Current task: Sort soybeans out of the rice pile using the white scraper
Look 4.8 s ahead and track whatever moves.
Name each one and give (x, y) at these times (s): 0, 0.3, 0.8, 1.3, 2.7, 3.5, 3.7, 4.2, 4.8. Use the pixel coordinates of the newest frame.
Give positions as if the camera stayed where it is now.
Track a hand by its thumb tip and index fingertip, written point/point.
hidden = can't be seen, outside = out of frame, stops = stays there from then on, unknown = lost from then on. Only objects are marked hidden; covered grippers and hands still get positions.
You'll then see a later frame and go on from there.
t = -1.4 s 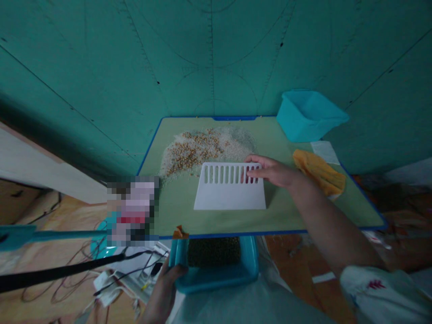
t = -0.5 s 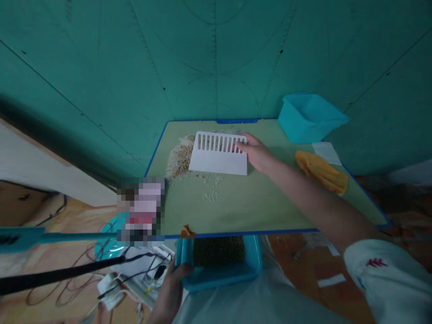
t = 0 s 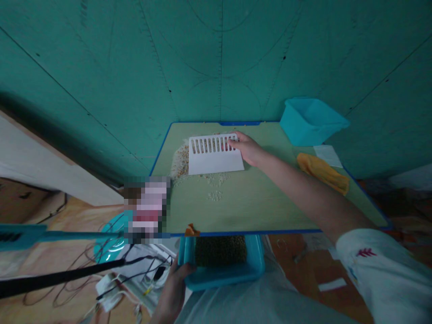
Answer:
white slotted scraper: (215, 155) (220, 160) (224, 175) (229, 174) (256, 226) (260, 156) (258, 155) (252, 157) (245, 162)
teal bin holding beans: (221, 260) (221, 260) (222, 259) (222, 260) (232, 261) (224, 258) stops
left hand: (193, 266)/(191, 241) (193, 264)/(191, 239) (195, 264)/(192, 237) (195, 264)/(194, 238) (205, 256)/(206, 242) (195, 263)/(194, 237) stops
right hand: (226, 141)/(227, 138) (230, 145)/(230, 142) (236, 158)/(237, 155) (242, 159)/(244, 155) (278, 209)/(274, 206) (275, 145)/(278, 144) (275, 145)/(277, 144) (267, 146)/(270, 146) (258, 150)/(262, 149)

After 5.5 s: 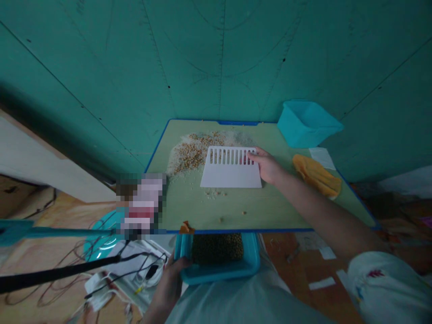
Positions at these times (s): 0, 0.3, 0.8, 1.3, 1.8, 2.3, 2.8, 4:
white slotted scraper: (232, 167) (230, 174) (228, 181) (224, 187) (249, 184) (271, 199) (263, 217) (230, 163)
left hand: (190, 260)/(192, 242) (191, 259)/(191, 235) (192, 258)/(191, 234) (192, 257)/(193, 235) (198, 256)/(199, 233) (197, 249)/(198, 235) (194, 250)/(195, 236) (183, 254)/(184, 239)
right hand: (245, 154)/(247, 152) (243, 158)/(245, 156) (241, 163)/(242, 162) (236, 168)/(237, 166) (264, 167)/(264, 165) (293, 187)/(292, 185) (285, 202)/(282, 198) (243, 150)/(246, 149)

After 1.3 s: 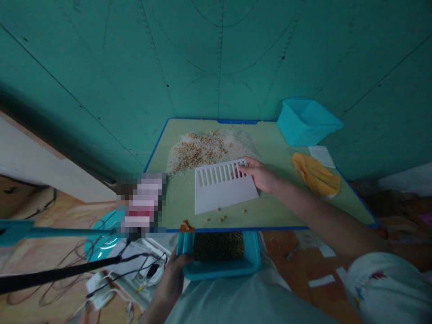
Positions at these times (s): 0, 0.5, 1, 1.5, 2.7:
white slotted scraper: (224, 186) (249, 184) (272, 198) (263, 217) (230, 162)
left hand: (193, 256)/(194, 235) (198, 255)/(199, 232) (197, 249)/(198, 234) (194, 249)/(195, 235) (184, 254)/(185, 238)
right hand: (236, 167)/(237, 165) (264, 166)/(264, 164) (293, 187)/(293, 185) (285, 202)/(282, 197) (243, 150)/(247, 148)

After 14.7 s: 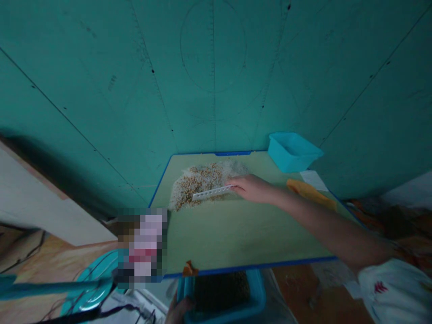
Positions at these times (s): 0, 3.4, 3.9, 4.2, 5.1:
white slotted scraper: (213, 192) (229, 207) (249, 211) (278, 220) (277, 231)
teal bin holding beans: (221, 296) (219, 293) (225, 293) (233, 293) (231, 295)
left hand: (181, 282)/(187, 278) (192, 290)/(192, 274) (196, 289)/(197, 271) (202, 289)/(201, 272) (201, 292)/(200, 273)
right hand: (232, 189)/(224, 191) (238, 192)/(238, 186) (261, 198)/(261, 193) (292, 208)/(294, 203) (296, 220)/(297, 215)

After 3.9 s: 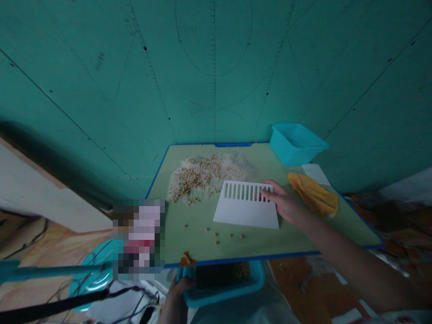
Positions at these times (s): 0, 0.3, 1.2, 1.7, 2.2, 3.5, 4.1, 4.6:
white slotted scraper: (248, 204) (277, 213) (275, 225) (265, 239) (234, 217) (209, 219) (216, 182) (212, 192)
teal bin holding beans: (221, 282) (229, 282) (227, 284) (222, 286) (207, 295) (189, 295) (197, 296) (200, 296)
left hand: (193, 279)/(194, 261) (199, 278)/(199, 262) (198, 281)/(198, 264) (192, 285)/(193, 267) (176, 299)/(179, 273) (157, 301)/(158, 280) (164, 304)/(165, 280) (167, 301)/(170, 276)
right hand: (261, 191)/(261, 186) (292, 202)/(294, 197) (296, 215)/(296, 209) (284, 220)/(284, 214) (250, 203)/(249, 197) (225, 204)/(224, 197) (229, 172)/(229, 167) (225, 178)/(224, 173)

